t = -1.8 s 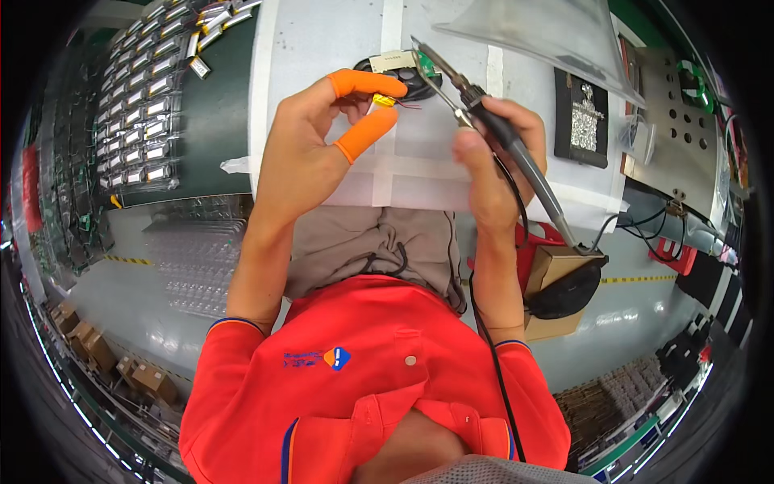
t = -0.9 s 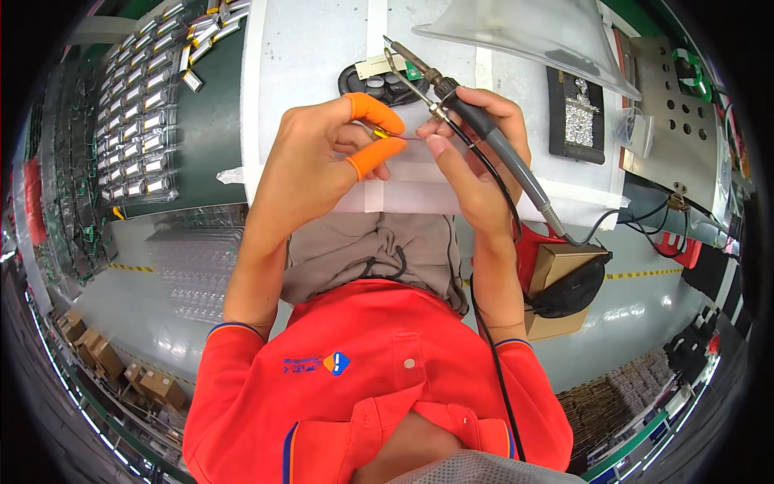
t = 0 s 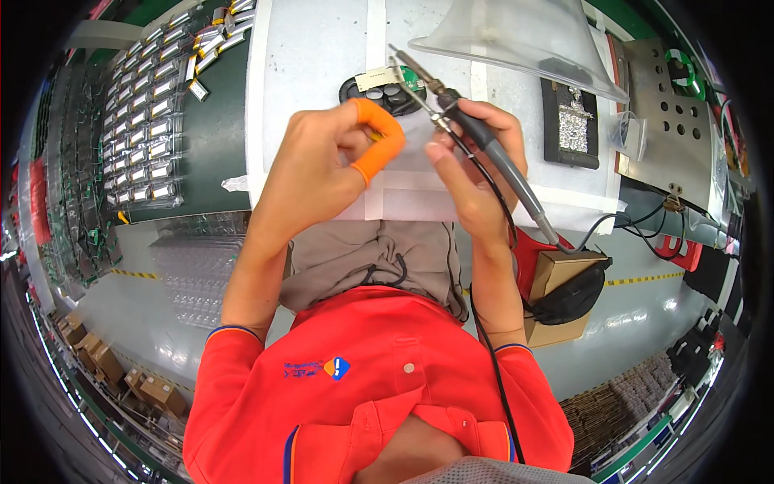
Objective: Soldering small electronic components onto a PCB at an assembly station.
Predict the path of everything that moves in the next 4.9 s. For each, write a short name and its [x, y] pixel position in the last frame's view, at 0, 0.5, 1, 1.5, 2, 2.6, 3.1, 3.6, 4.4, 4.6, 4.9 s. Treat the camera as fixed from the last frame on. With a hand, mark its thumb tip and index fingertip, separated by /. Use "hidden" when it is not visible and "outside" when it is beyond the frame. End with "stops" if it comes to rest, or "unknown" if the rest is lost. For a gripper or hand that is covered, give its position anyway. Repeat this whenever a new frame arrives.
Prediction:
soldering iron with solder feed tube: [479, 132] [506, 149] [503, 144] [511, 144] [512, 147] [506, 147] [513, 148] [519, 149] [504, 146] [502, 145] [498, 143]
small silver battery with yellow tape: [374, 136] [368, 80] stops
left hand: [391, 154]/[388, 139] [382, 81]/[379, 72] [378, 83]/[380, 72] [382, 81]/[378, 71] [386, 74]/[378, 69] [390, 86]/[389, 78] [387, 86]/[385, 79] [391, 85]/[389, 73] [385, 81]/[385, 75] stops
right hand: [435, 148]/[462, 108] [494, 136]/[508, 136] [480, 125]/[497, 125] [494, 131]/[509, 132] [492, 130]/[507, 132] [490, 131]/[503, 133] [501, 134]/[513, 140] [510, 136]/[522, 140] [486, 131]/[502, 134] [483, 130]/[500, 132] [477, 126]/[495, 129]

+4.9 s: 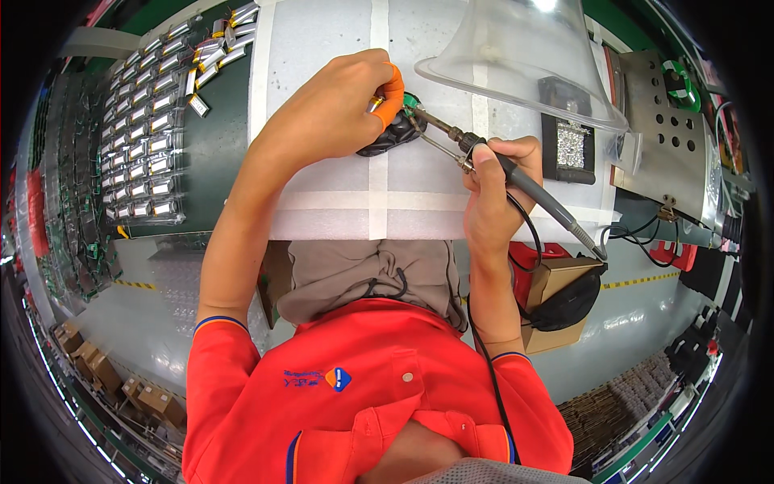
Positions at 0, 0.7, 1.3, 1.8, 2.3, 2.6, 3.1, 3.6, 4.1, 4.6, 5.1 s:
soldering iron with solder feed tube: [498, 163] [522, 164] [541, 170] [540, 172] [541, 178] [549, 183] [550, 176] [545, 177] [538, 190] [548, 186] [551, 177]
black oval housing with green PCB: [388, 125] [388, 125] [318, 79] outside outside outside hidden hidden hidden hidden hidden
small silver battery with yellow tape: [374, 104] [377, 99] [325, 16] outside outside outside hidden hidden hidden hidden hidden
left hand: [389, 99]/[387, 95] [386, 98]/[385, 98] [302, 52]/[321, 51] outside outside outside outside outside unknown
right hand: [479, 148]/[495, 150] [509, 152]/[526, 154] [535, 158]/[544, 161] [534, 159]/[544, 162] [535, 164]/[545, 166] [540, 166]/[550, 165] [540, 157]/[551, 162] [536, 157]/[547, 161] [525, 181]/[540, 184] [531, 167]/[547, 165] [544, 162]/[553, 165]

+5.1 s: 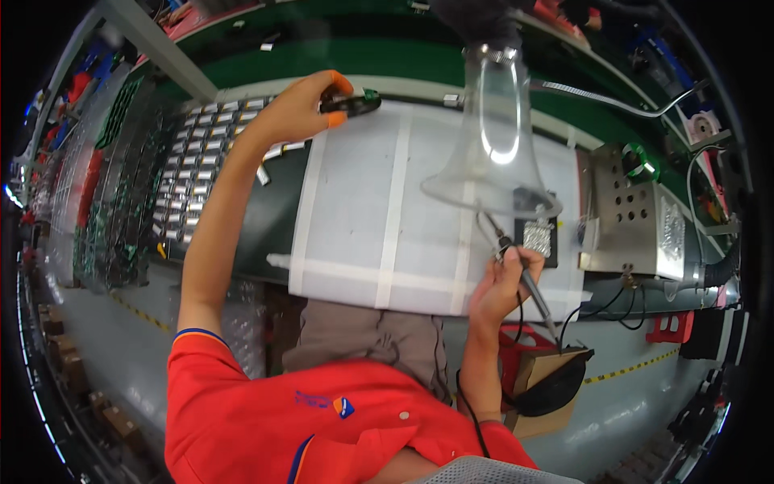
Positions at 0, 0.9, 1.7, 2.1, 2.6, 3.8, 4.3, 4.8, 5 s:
soldering iron with solder feed tube: [518, 263] [518, 257] [501, 257] [499, 256] [500, 257] [464, 255] stops
black oval housing with green PCB: [351, 103] [395, 215] [395, 215] [395, 215] [419, 206] stops
small silver battery with yellow tape: hidden [292, 136] [344, 212] [358, 179] [387, 189] [403, 254] [403, 251] [406, 254] [389, 227]
left hand: [338, 115]/[348, 90] [297, 145]/[298, 131] [345, 217]/[355, 204] [361, 183]/[365, 169] [389, 192]/[396, 182] [408, 261]/[415, 253] [409, 262]/[410, 256] [412, 265]/[414, 258] [397, 234]/[397, 229]
right hand: [512, 251]/[519, 254] [516, 247]/[520, 251] [496, 249]/[505, 248] [493, 247]/[502, 245] [496, 246]/[505, 246] [433, 262]/[453, 233] [430, 267]/[451, 236] [433, 265]/[454, 233] [436, 267]/[457, 239]

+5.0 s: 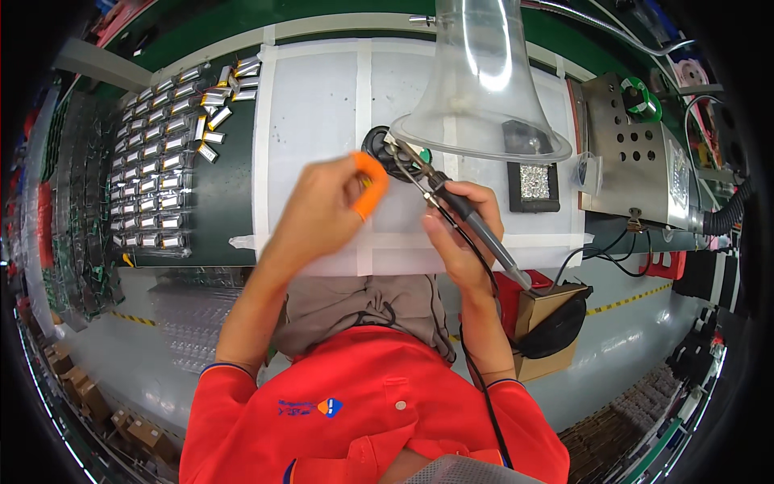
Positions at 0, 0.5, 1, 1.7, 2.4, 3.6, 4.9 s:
soldering iron with solder feed tube: [457, 203] [513, 223] [508, 221] [502, 225] [503, 224] [500, 218] [513, 222]
black oval housing with green PCB: [397, 151] [403, 164] [405, 182] [408, 183] [408, 183] [408, 183] [270, 52]
small silver battery with yellow tape: [363, 183] [372, 160] [391, 164] [394, 172] [396, 175] [399, 168] [259, 59]
left hand: [374, 190]/[374, 184] [381, 163]/[381, 156] [394, 171]/[396, 162] [399, 177]/[400, 171] [400, 175]/[400, 169] [400, 171]/[401, 164] [241, 44]/[238, 47]
right hand: [424, 224]/[446, 189] [499, 210]/[504, 204] [497, 211]/[507, 208] [489, 214]/[500, 216] [492, 212]/[505, 215] [484, 206]/[500, 208] [507, 209]/[514, 213]

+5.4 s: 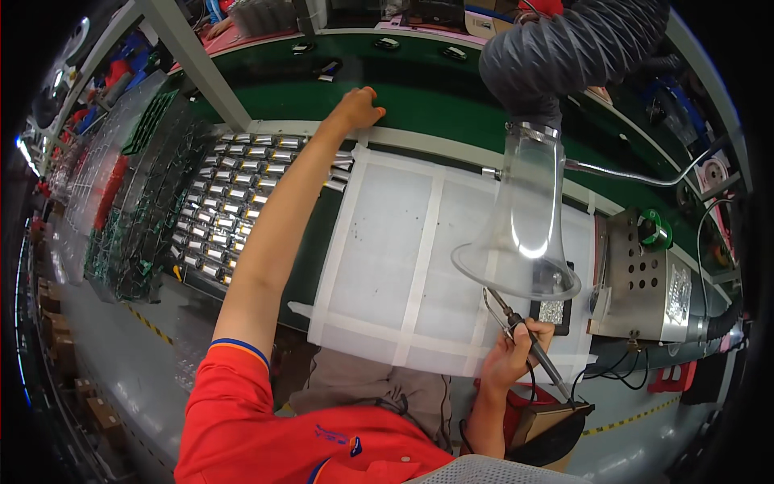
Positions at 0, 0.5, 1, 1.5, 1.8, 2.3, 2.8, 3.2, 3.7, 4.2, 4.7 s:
soldering iron with solder feed tube: [527, 336] [528, 347] [525, 348] [526, 337] [528, 334] [534, 329] [534, 333] [534, 332] [530, 328] [515, 336] [479, 320]
black oval housing with green PCB: [387, 44] [387, 44] [378, 45] [385, 79] [392, 101] [421, 295] stops
small silver battery with yellow tape: hidden hidden hidden hidden hidden hidden hidden [326, 174] [314, 236] [341, 255] [418, 325]
left hand: [383, 110]/[370, 94] [396, 76]/[385, 61] [373, 56]/[367, 48] [390, 87]/[382, 75] [400, 108]/[388, 93] [434, 291]/[426, 258] [332, 168]/[318, 165] [321, 177]/[321, 170] [326, 235]/[322, 224] [348, 267]/[352, 246] [415, 332]/[427, 322]
right hand: [524, 326]/[530, 331] [521, 343]/[537, 334] [519, 344]/[528, 343] [517, 324]/[527, 327] [518, 319]/[527, 323] [538, 320]/[538, 325] [532, 321]/[538, 322] [532, 321]/[534, 324] [532, 320]/[534, 322] [508, 335]/[518, 327] [443, 330]/[470, 301]

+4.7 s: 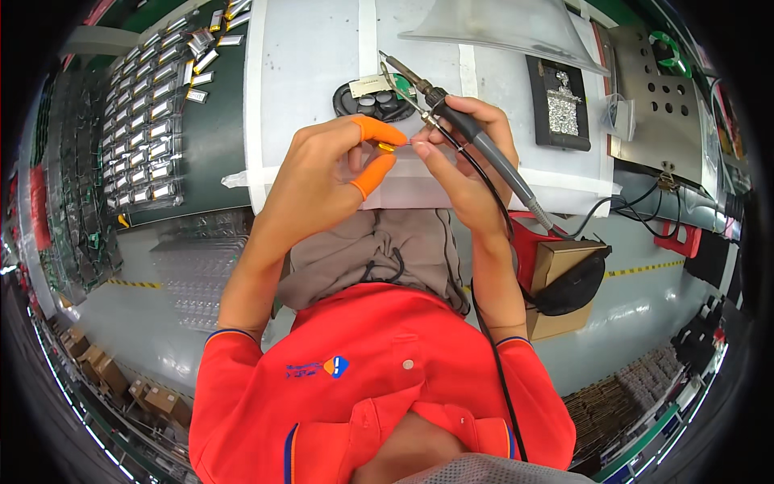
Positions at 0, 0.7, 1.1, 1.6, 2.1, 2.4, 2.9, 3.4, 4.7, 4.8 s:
soldering iron with solder feed tube: [467, 126] [473, 129] [465, 129] [464, 125] [502, 129] [502, 143] [499, 144] [504, 147] [527, 171] [512, 153]
small silver battery with yellow tape: [381, 148] [379, 142] [382, 146] [381, 145] [351, 103] [360, 98] stops
left hand: [380, 159]/[392, 140] [390, 149]/[393, 135] [401, 150]/[396, 139] [396, 153]/[394, 143] [364, 100]/[362, 92] [377, 93]/[373, 85] [377, 95]/[376, 86] [381, 93]/[379, 85] stops
right hand: [419, 148]/[448, 102] [423, 152]/[453, 105] [419, 154]/[447, 105] [422, 148]/[450, 103] [479, 118]/[491, 111] [483, 128]/[499, 130] [476, 127]/[495, 131] [484, 133]/[502, 137] [514, 163]/[532, 159] [491, 138]/[513, 138]

